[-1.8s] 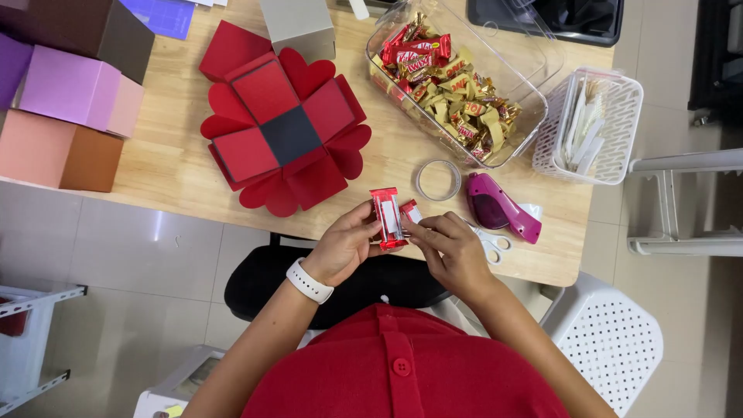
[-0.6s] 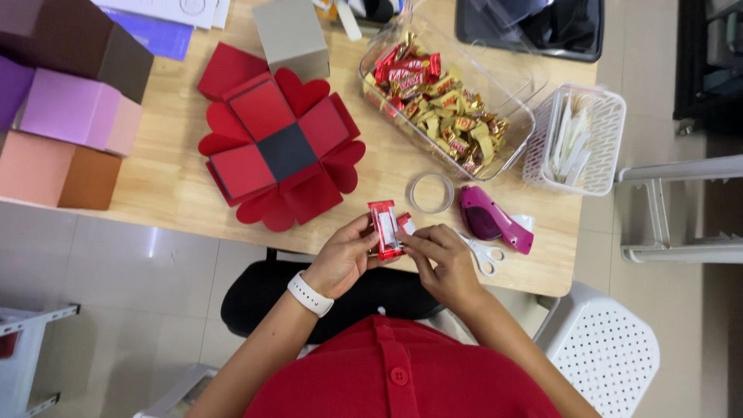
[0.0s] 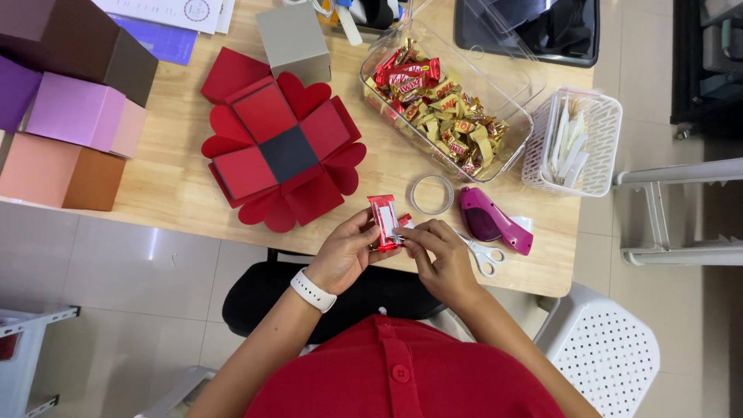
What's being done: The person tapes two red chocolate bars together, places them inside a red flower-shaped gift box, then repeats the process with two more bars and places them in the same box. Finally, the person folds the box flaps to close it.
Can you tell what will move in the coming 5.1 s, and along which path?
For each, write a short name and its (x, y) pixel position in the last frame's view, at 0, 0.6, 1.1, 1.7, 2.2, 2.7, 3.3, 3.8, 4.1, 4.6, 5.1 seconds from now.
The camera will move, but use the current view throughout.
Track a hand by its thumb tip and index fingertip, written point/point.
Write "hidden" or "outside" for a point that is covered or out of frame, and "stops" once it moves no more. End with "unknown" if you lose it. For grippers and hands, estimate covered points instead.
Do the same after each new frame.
red KitKat bar: (385, 222) (380, 224) (367, 226) (354, 226) (366, 224) (367, 221) (365, 220) (365, 221) (367, 218) (369, 220) (358, 231)
white tape backing strip: (387, 219) (384, 220) (381, 219) (373, 213) (375, 215) (374, 213) (375, 212) (375, 214) (376, 212) (380, 214) (394, 178)
left hand: (382, 226)/(390, 203) (380, 227)/(389, 203) (378, 225)/(386, 203) (369, 220)/(374, 196) (370, 221)/(373, 195) (372, 219)/(375, 192) (372, 218)/(375, 194) (371, 218)/(375, 194) (372, 218)/(375, 194) (372, 221)/(374, 194) (358, 236)/(357, 216)
right hand: (404, 239)/(397, 232) (404, 239)/(394, 232) (405, 241)/(393, 228) (397, 236)/(388, 228) (398, 232)/(387, 222) (397, 233)/(385, 223) (397, 232)/(385, 223) (398, 233)/(383, 223) (400, 229)/(384, 221) (406, 219)/(394, 210) (409, 190)/(403, 181)

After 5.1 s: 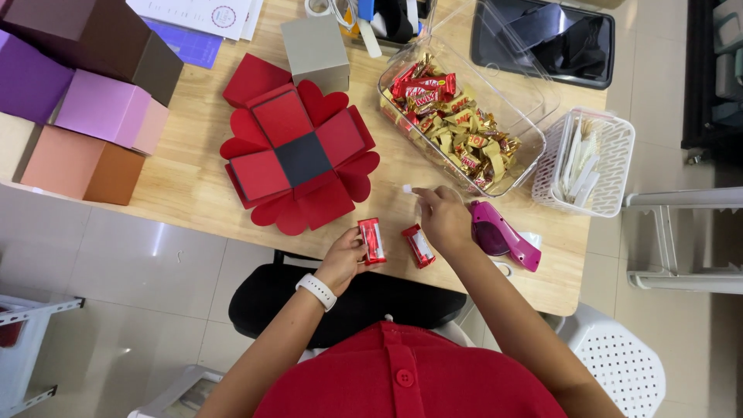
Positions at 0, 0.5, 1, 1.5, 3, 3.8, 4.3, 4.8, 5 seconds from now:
red KitKat bar: (418, 245) (418, 245) (412, 244) (386, 245) (394, 248) (392, 250) (396, 253) (371, 256) (376, 266)
slim red craft tool: (423, 203) (446, 228) (424, 259) hidden hidden hidden hidden hidden hidden
white tape backing strip: (421, 244) (421, 244) (410, 246) (391, 237) (397, 240) (395, 240) (404, 236) (414, 211) (415, 210)
left hand: (369, 245)/(369, 225) (370, 247)/(363, 228) (410, 245)/(413, 239) (389, 234)/(397, 235) (390, 237)/(398, 241) (391, 240)/(400, 239) (391, 240)/(403, 241) (366, 250)/(375, 245) (374, 262)/(380, 257)
right hand: (422, 203)/(416, 193) (433, 235)/(442, 223) (403, 259)/(416, 251) (405, 260)/(399, 249) (412, 259)/(400, 252) (412, 258)/(402, 255) (425, 235)/(416, 229) (421, 229)/(414, 219) (419, 237)/(417, 223)

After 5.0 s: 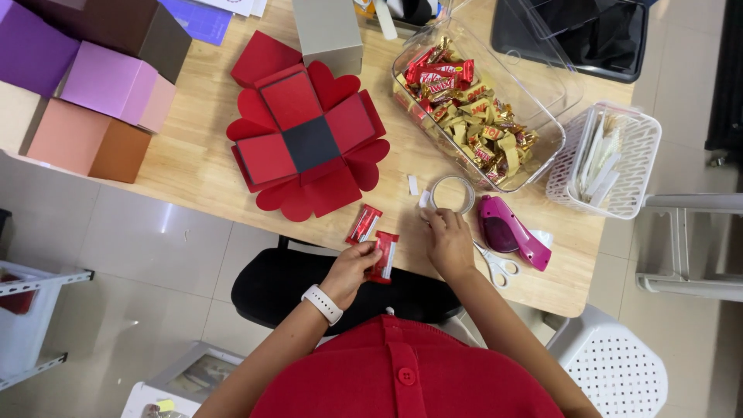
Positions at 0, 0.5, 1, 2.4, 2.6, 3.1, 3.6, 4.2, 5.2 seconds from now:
red flower-shaped gift box: (311, 144) (311, 144) (311, 144) (311, 144) (308, 140) (291, 134) (291, 137) (315, 150) (320, 154)
red KitKat bar: (363, 224) (363, 224) (363, 224) (332, 205) (316, 209) (304, 194) (302, 200) (319, 205) (325, 201)
red KitKat bar: (382, 257) (399, 251) (407, 246) (369, 211) (359, 195) (350, 178) (337, 163) (347, 195) (347, 197)
left hand: (380, 252)/(386, 247) (401, 244)/(400, 237) (397, 243)/(402, 239) (335, 212)/(325, 207) (322, 210)/(318, 204) (313, 194)/(312, 191) (309, 200)/(310, 196) (322, 207)/(321, 210) (325, 205)/(319, 200)
right hand: (427, 228)/(426, 214) (404, 258)/(397, 240) (408, 246)/(406, 239) (370, 208)/(372, 201) (357, 190)/(360, 184) (349, 177)/(350, 168) (338, 158)/(337, 151) (349, 193)/(346, 178) (348, 192)/(351, 178)

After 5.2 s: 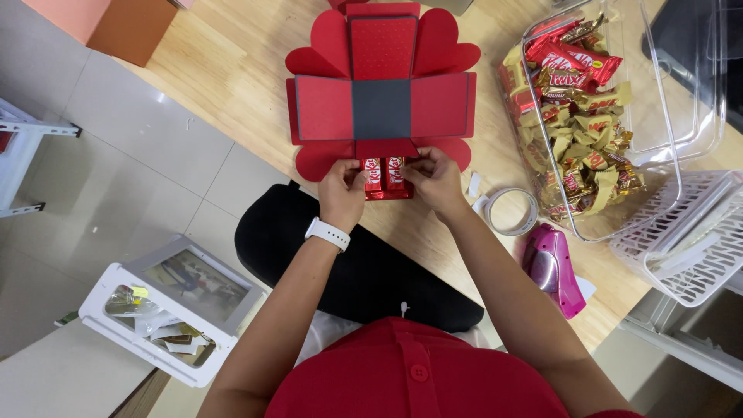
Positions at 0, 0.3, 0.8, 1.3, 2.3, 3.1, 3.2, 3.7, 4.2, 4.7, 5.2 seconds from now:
left hand: (366, 173)/(360, 164) (366, 172)/(360, 164) (367, 172)/(361, 163) (367, 173)/(360, 163) (365, 172)/(357, 162) (378, 184)/(359, 162) (378, 184)/(359, 162) (375, 183)/(365, 162) (379, 193)/(369, 155) (381, 186)/(371, 154) (383, 205)/(384, 164)
right hand: (398, 170)/(407, 153) (399, 170)/(405, 159) (398, 171)/(405, 162) (400, 168)/(405, 161) (402, 168)/(405, 164) (401, 168)/(405, 164) (402, 167)/(406, 163) (396, 196)/(405, 158) (391, 197)/(401, 152) (394, 187)/(400, 152) (386, 197)/(385, 169)

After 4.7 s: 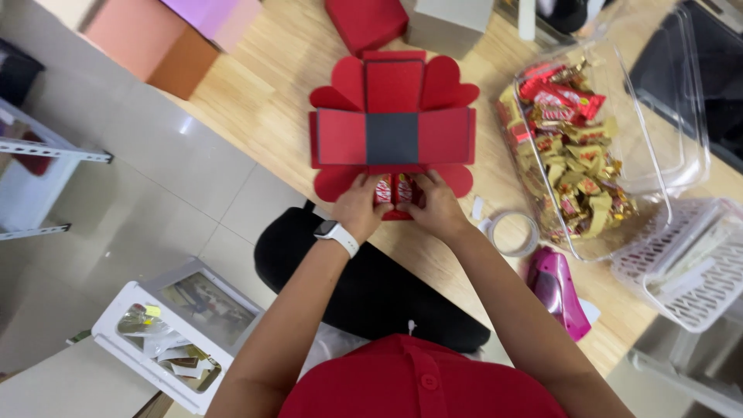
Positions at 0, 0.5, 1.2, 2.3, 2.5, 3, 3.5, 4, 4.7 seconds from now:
red flower-shaped gift box: (391, 138) (391, 138) (391, 138) (391, 138) (391, 138) (389, 137) (367, 177) (350, 173) (347, 177)
red KitKat bar: (382, 190) hidden hidden (379, 222) (379, 222) (369, 187) (360, 154) (352, 123) (375, 119)
red KitKat bar: (403, 190) hidden hidden (402, 200) (402, 200) (406, 184) (368, 156) (328, 125) (346, 115)
left hand: (391, 205)/(383, 176) (393, 223)/(394, 184) (404, 231)/(394, 185) (410, 237)/(390, 187) (399, 246)/(389, 200) (393, 162)/(414, 194) (333, 174)/(322, 185) (396, 188)/(374, 140) (343, 249)/(348, 238)
right hand: (403, 206)/(409, 174) (395, 214)/(395, 188) (391, 222)/(396, 185) (404, 226)/(407, 187) (430, 235)/(433, 207) (464, 241)/(468, 215) (465, 243)/(462, 231) (459, 252)/(456, 241) (514, 240)/(507, 231)

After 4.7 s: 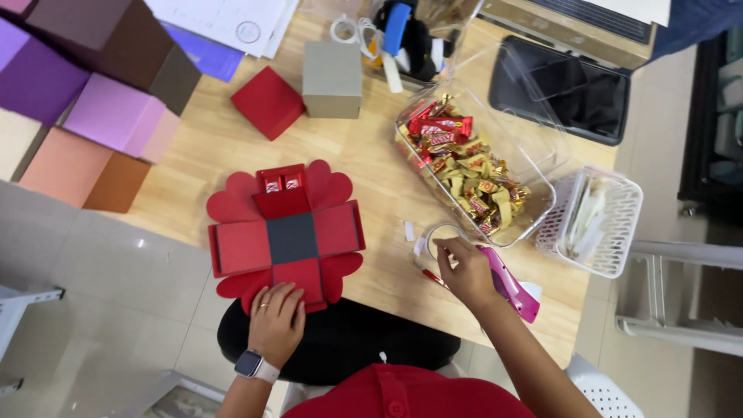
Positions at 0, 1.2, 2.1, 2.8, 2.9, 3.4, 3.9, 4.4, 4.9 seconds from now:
red flower-shaped gift box: (291, 238) (300, 220) stops
red KitKat bar: (293, 183) (274, 170) stops
red KitKat bar: (272, 187) (256, 182) stops
red KitKat bar: hidden (474, 136) (324, 270) (330, 266) (330, 266) (321, 267) (320, 268) (320, 268) (328, 265)
red KitKat bar: (448, 124) (505, 117) (345, 266) (348, 255) (347, 256) (343, 261) (339, 258) (343, 260) (355, 257)
left hand: (301, 303)/(303, 292) (305, 250)/(306, 243) (322, 267)/(317, 254) (340, 283)/(316, 254) (341, 284)/(318, 254) (331, 278)/(316, 273) (278, 218)/(270, 198) (272, 249)/(266, 245) (329, 278)/(317, 241)
right hand: (442, 248)/(434, 243) (489, 132)/(507, 113) (328, 255)/(335, 241) (344, 243)/(348, 233) (342, 242)/(349, 234) (338, 247)/(339, 224) (319, 276)/(340, 213) (331, 262)/(341, 232) (357, 273)/(358, 245)

